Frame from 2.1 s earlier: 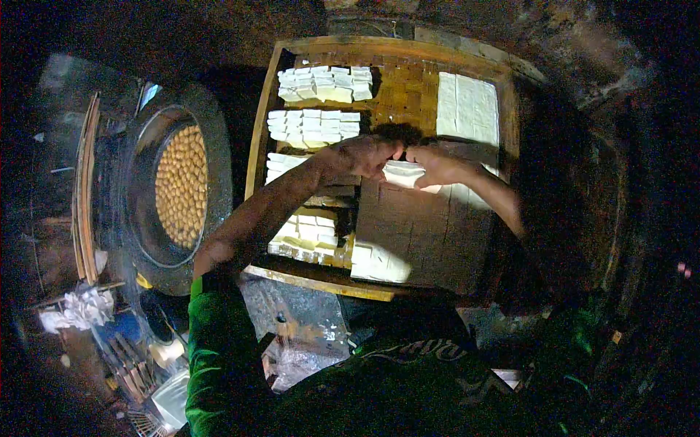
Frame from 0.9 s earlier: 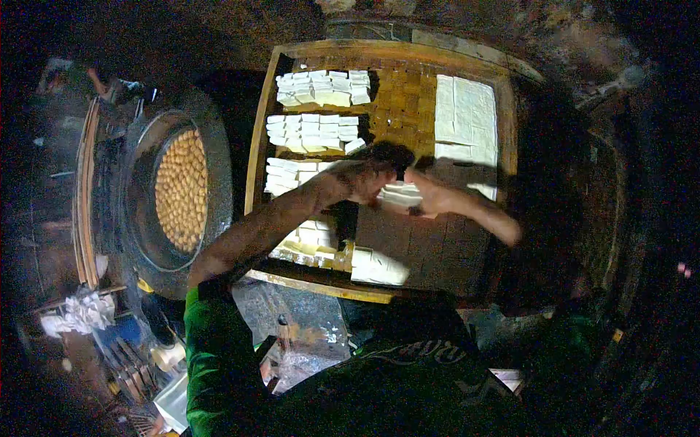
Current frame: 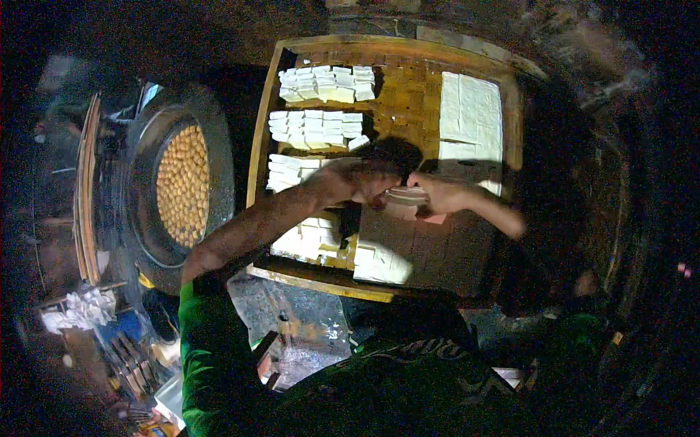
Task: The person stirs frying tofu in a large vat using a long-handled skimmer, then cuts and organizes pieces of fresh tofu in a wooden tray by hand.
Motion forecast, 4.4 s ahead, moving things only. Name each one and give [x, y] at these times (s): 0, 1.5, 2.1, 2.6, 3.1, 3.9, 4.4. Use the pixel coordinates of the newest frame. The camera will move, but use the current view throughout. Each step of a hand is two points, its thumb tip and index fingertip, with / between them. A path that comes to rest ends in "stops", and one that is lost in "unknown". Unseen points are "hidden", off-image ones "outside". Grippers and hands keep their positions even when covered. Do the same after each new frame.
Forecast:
stack of white tofu slices: [406, 200] [406, 203] [402, 214] [403, 218] [403, 224] [404, 221] [406, 175]
left hand: [379, 207]/[397, 190] [386, 194]/[396, 172] [370, 180]/[385, 177] [376, 190]/[386, 188] [387, 220]/[394, 205] [386, 212]/[401, 190] [392, 185]/[402, 154]
right hand: [417, 218]/[411, 192] [416, 209]/[407, 186] [413, 217]/[409, 197] [401, 209]/[399, 200] [417, 226]/[409, 204] [410, 232]/[414, 196] [418, 173]/[413, 154]

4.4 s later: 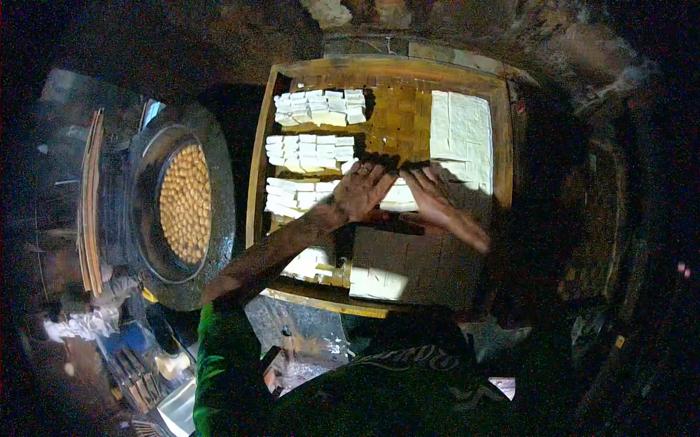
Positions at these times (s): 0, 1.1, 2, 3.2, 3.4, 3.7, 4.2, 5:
stack of white tofu slices: [397, 196] [385, 193] [403, 194] [396, 188] [404, 169] [401, 94] [399, 102] [401, 106]
left hand: [384, 206]/[393, 176] [370, 191]/[378, 169] [399, 211]/[402, 171] [376, 183]/[385, 161] [392, 179]/[396, 146] [388, 113]/[390, 80] [388, 120]/[389, 82] [394, 120]/[393, 82]
right hand: [408, 193]/[403, 175] [382, 205]/[382, 168] [418, 210]/[416, 175] [405, 189]/[402, 166] [411, 185]/[407, 154] [406, 114]/[405, 79] [405, 117]/[402, 78] [425, 123]/[415, 84]

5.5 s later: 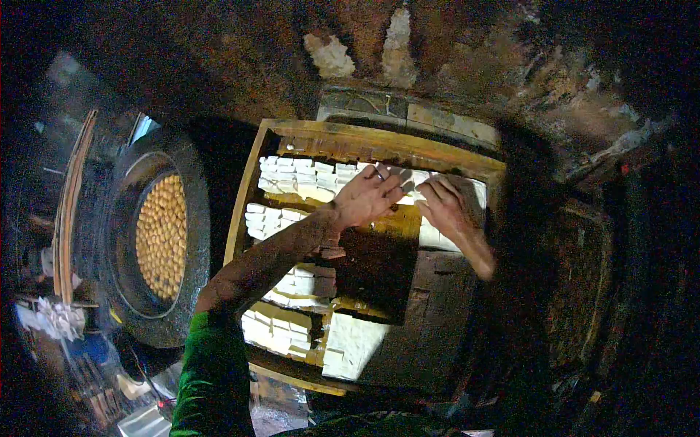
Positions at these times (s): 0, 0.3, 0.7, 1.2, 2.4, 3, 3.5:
small white tofu piece: hidden hidden hidden [412, 215] [412, 212] [393, 202] [395, 201]
left hand: [391, 210]/[409, 186] [389, 202]/[404, 188] [395, 207]/[408, 197] [399, 216]/[400, 198] [397, 202]/[390, 199] [376, 188]/[381, 204] [387, 198]/[384, 200]
right hand: [421, 206]/[422, 188] [421, 207]/[421, 196] [419, 206]/[416, 196] [410, 219]/[414, 204] [456, 223]/[457, 218] [407, 210]/[401, 207] [412, 204]/[411, 199]

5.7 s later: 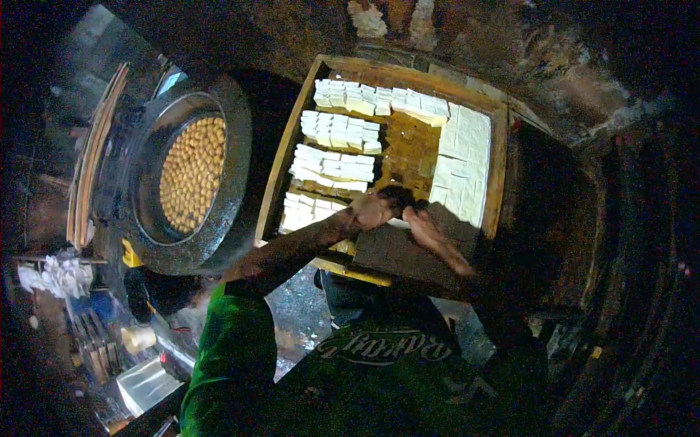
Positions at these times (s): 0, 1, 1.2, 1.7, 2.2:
strip of white tofu slices: [398, 223] [393, 228] [393, 232] [391, 242] [388, 244]
left hand: [381, 199]/[390, 188] [387, 217]/[399, 210] [387, 218]/[400, 211] [390, 226]/[401, 219] [369, 243]/[386, 231]
right hand: [411, 227]/[410, 219] [404, 234]/[404, 228] [408, 233]/[405, 225] [404, 240]/[401, 234] [400, 248]/[396, 238]

